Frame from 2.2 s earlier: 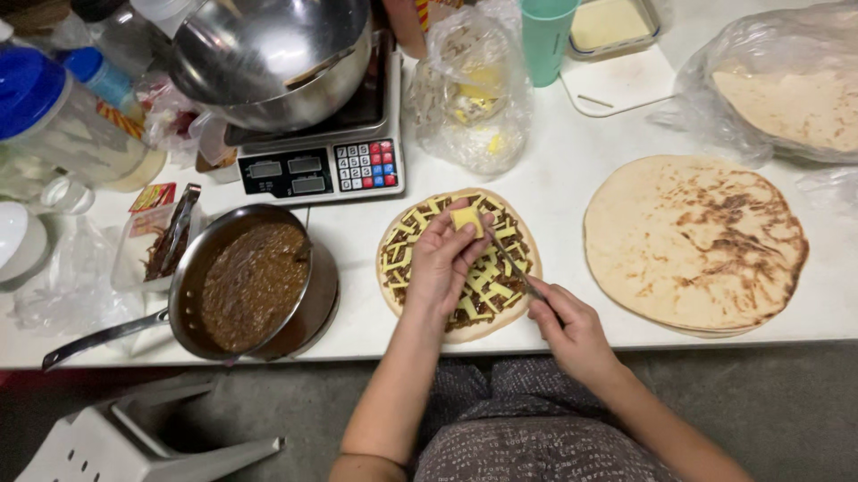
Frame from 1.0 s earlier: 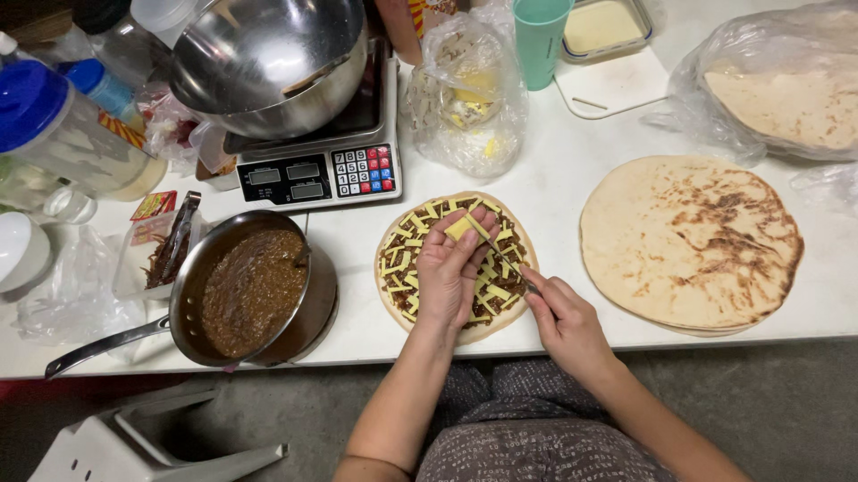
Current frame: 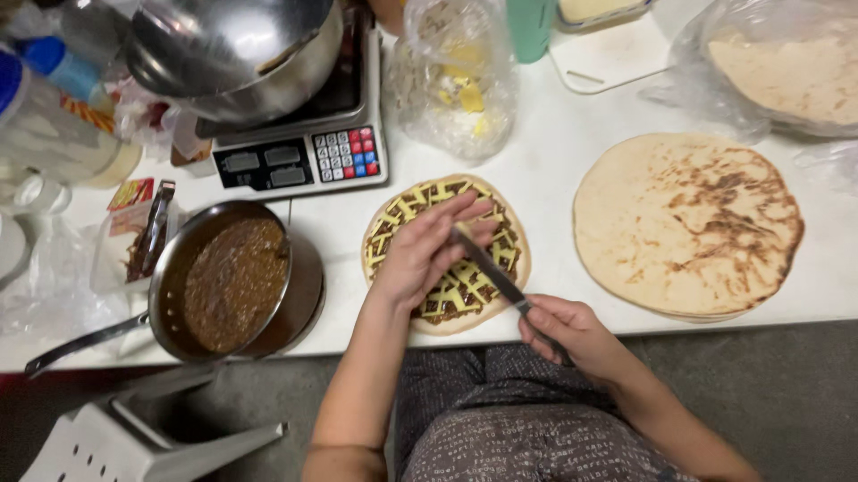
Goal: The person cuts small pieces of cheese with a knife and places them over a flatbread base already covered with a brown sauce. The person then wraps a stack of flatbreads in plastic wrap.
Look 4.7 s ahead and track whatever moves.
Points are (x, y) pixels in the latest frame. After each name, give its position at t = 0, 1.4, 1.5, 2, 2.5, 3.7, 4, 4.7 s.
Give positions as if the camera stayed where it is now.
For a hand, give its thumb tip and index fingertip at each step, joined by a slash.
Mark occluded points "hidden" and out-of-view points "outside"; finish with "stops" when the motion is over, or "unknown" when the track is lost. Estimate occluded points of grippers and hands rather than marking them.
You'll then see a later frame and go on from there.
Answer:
kitchen knife with dark handle: (509, 291) (470, 301) (470, 301) (486, 304) (566, 287) (469, 291) (471, 290) (475, 287)
thin yellow cheese slice: (463, 230) (426, 268) (426, 268) (430, 259) (479, 265) (420, 251) (422, 252) (404, 248)
left hand: (448, 217)/(468, 195) (422, 271)/(425, 250) (422, 271)/(427, 251) (437, 270)/(441, 251) (486, 273)/(489, 264) (418, 255)/(423, 232) (422, 259)/(426, 235) (411, 256)/(414, 234)
right hand: (532, 313)/(517, 327) (487, 328)/(478, 295) (487, 326)/(477, 295) (507, 327)/(492, 324) (586, 307)/(553, 302) (487, 320)/(482, 288) (486, 319)/(481, 288) (497, 311)/(488, 313)

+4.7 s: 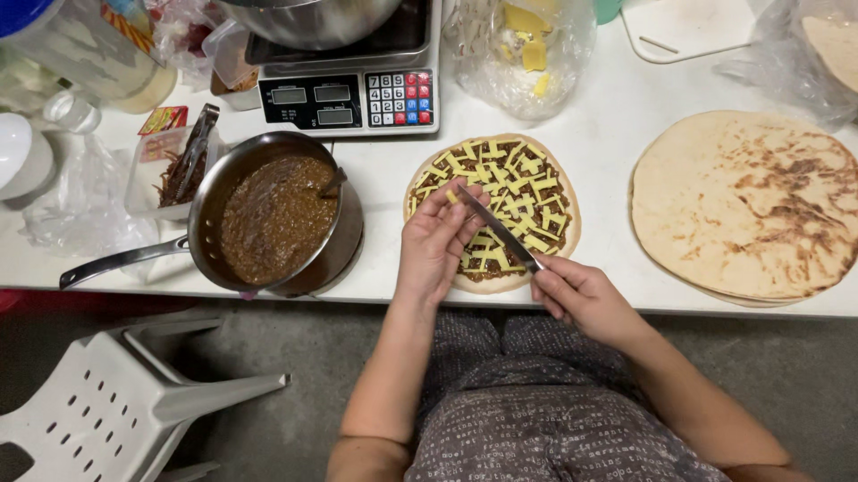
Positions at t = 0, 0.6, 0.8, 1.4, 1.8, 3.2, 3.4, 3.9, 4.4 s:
kitchen knife with dark handle: (516, 249) (556, 244) (569, 241) (528, 255) (512, 249) (559, 261) (586, 248) (601, 231) (599, 230)
thin yellow cheese slice: (452, 197) (437, 235) (445, 249) (464, 220) (465, 208) (493, 206) (480, 215) (485, 242) (482, 230)
left hand: (459, 206)/(463, 184) (461, 231)/(460, 222) (462, 248)/(459, 241) (456, 209)/(467, 193) (465, 209)/(466, 181) (501, 206)/(504, 193) (502, 218)/(503, 209) (504, 245)/(501, 240) (492, 235)/(490, 227)
right hand: (538, 275)/(525, 277) (580, 267)/(547, 263) (590, 261)/(558, 255) (552, 283)/(536, 268) (530, 279)/(525, 249) (586, 276)/(551, 275) (609, 266)/(573, 263) (618, 249)/(588, 244) (616, 247)/(586, 243)

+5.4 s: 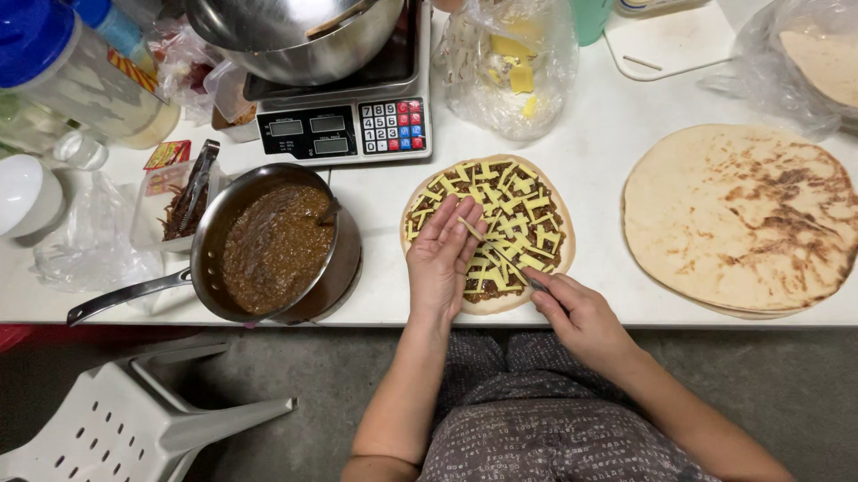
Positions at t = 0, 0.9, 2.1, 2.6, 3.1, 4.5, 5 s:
kitchen knife with dark handle: (519, 272) (557, 244) (553, 243) (559, 238) (588, 239) (589, 228) (548, 242)
small yellow cheese block: (521, 79) (521, 79) (521, 79) (521, 79) (521, 79) (503, 122) (493, 187)
left hand: (462, 224)/(456, 197) (478, 210)/(472, 186) (496, 185)/(508, 165) (478, 188)/(480, 177) (466, 198)/(468, 193) (493, 117)/(496, 105) (502, 193)/(495, 168)
right hand: (534, 298)/(526, 271) (566, 274)/(564, 245) (574, 268)/(550, 269) (579, 256)/(546, 251) (606, 254)/(576, 251) (610, 248)/(573, 245) (561, 273)/(559, 243)

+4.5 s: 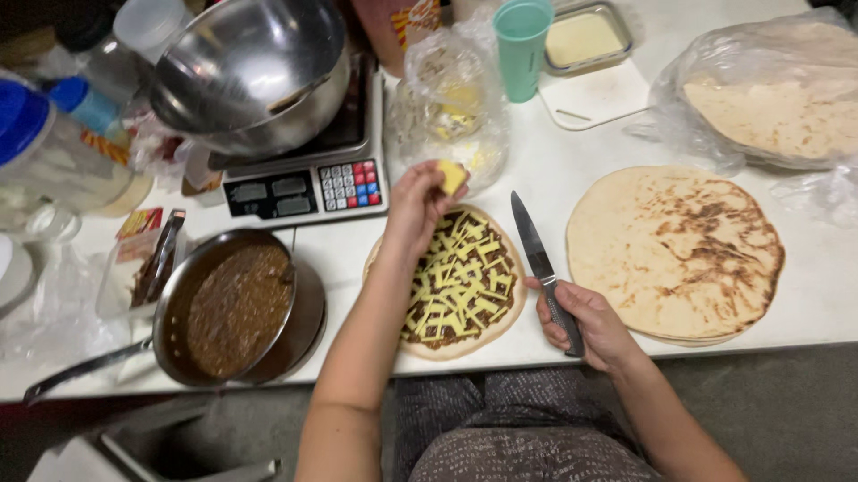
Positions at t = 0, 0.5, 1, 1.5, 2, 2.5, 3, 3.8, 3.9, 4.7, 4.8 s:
kitchen knife with dark handle: (542, 268) (500, 285) (502, 282) (530, 257) (537, 281) (469, 357) (473, 367) (486, 359) (491, 348) (458, 330) (458, 330)
small yellow cheese block: (450, 175) (442, 238) (442, 242) (456, 205) (458, 181) (460, 158) stops
thin yellow cheese slice: hidden hidden (461, 239) (492, 212) hidden hidden hidden (424, 333) (411, 325) (414, 300) (413, 300)
left hand: (441, 171)/(444, 159) (451, 242)/(445, 219) (456, 246)/(450, 222) (468, 209)/(464, 190) (475, 163)/(468, 134) (404, 317)/(414, 296) (405, 332)/(409, 315) (413, 326)/(420, 315) (404, 321)/(413, 310) (409, 304)/(409, 289) (411, 305)/(411, 291)
right hand: (562, 286)/(530, 285) (515, 315)/(511, 285) (519, 312)/(515, 281) (542, 288)/(543, 262) (554, 316)/(546, 292) (492, 367)/(465, 373) (497, 375)/(473, 385) (515, 364)/(490, 375) (520, 356)/(495, 366) (476, 356)/(467, 324) (479, 353)/(468, 321)

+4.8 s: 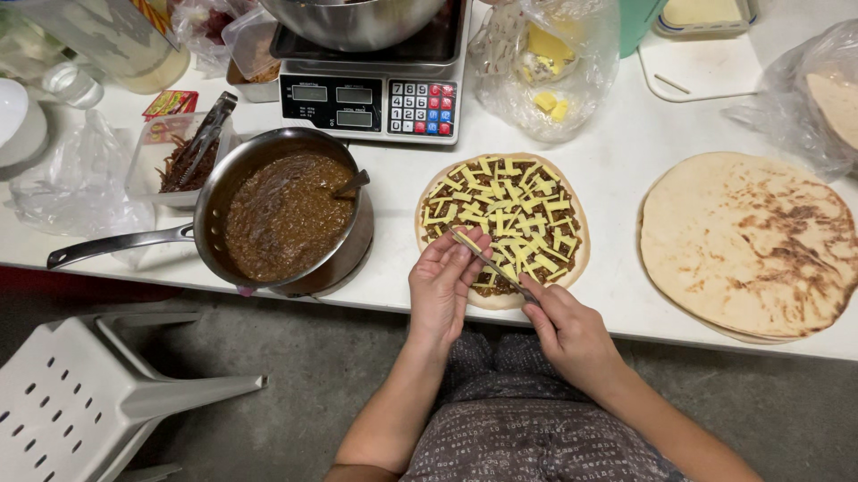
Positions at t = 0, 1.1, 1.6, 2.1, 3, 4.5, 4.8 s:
kitchen knife with dark handle: (509, 281) (554, 280) (530, 279) (523, 271) (527, 291) (526, 264) (528, 260)
thin yellow cheese slice: (466, 242) hidden (470, 222) (480, 225) hidden (483, 212) (488, 212)
left hand: (464, 246)/(465, 232) (451, 209)/(457, 198) (468, 217)/(477, 201) (476, 225)/(480, 202) (483, 235)/(491, 219) (480, 212)/(487, 192) (487, 215)/(492, 197)
right hand: (528, 308)/(522, 274) (576, 303)/(546, 297) (547, 306)/(534, 283) (536, 299)/(532, 271) (547, 308)/(520, 305) (537, 292)/(533, 265) (541, 292)/(536, 263)

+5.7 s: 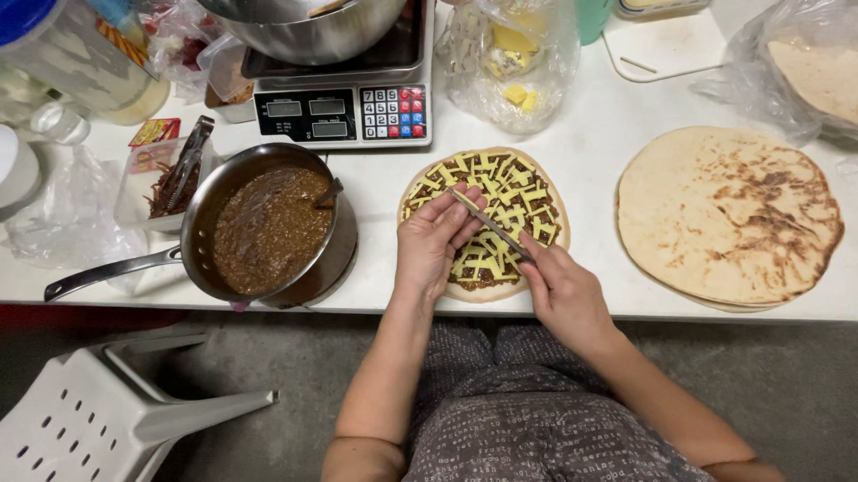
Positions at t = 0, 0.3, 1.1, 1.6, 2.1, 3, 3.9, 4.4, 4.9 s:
kitchen knife with dark handle: (511, 242) (543, 236) (547, 239) (500, 258) (544, 245) (576, 231) (581, 231) (520, 258) (519, 257)
small yellow cheese block: (515, 94) (515, 94) (515, 94) (515, 94) (515, 94) (515, 94) (472, 129) (464, 208) (461, 209)
left hand: (461, 204)/(465, 184) (451, 211)/(452, 196) (453, 215)/(452, 202) (437, 207)/(444, 189) (440, 228)/(435, 216) (493, 107)/(498, 95) (472, 143)/(478, 113) (472, 213)/(469, 191) (474, 215)/(469, 192)
right hand: (526, 269)/(524, 239) (552, 260)/(549, 232) (561, 270)/(551, 247) (525, 275)/(493, 275) (565, 265)/(534, 262) (590, 253)/(560, 243) (594, 254)/(563, 241) (533, 285)/(527, 257) (531, 286)/(527, 255)

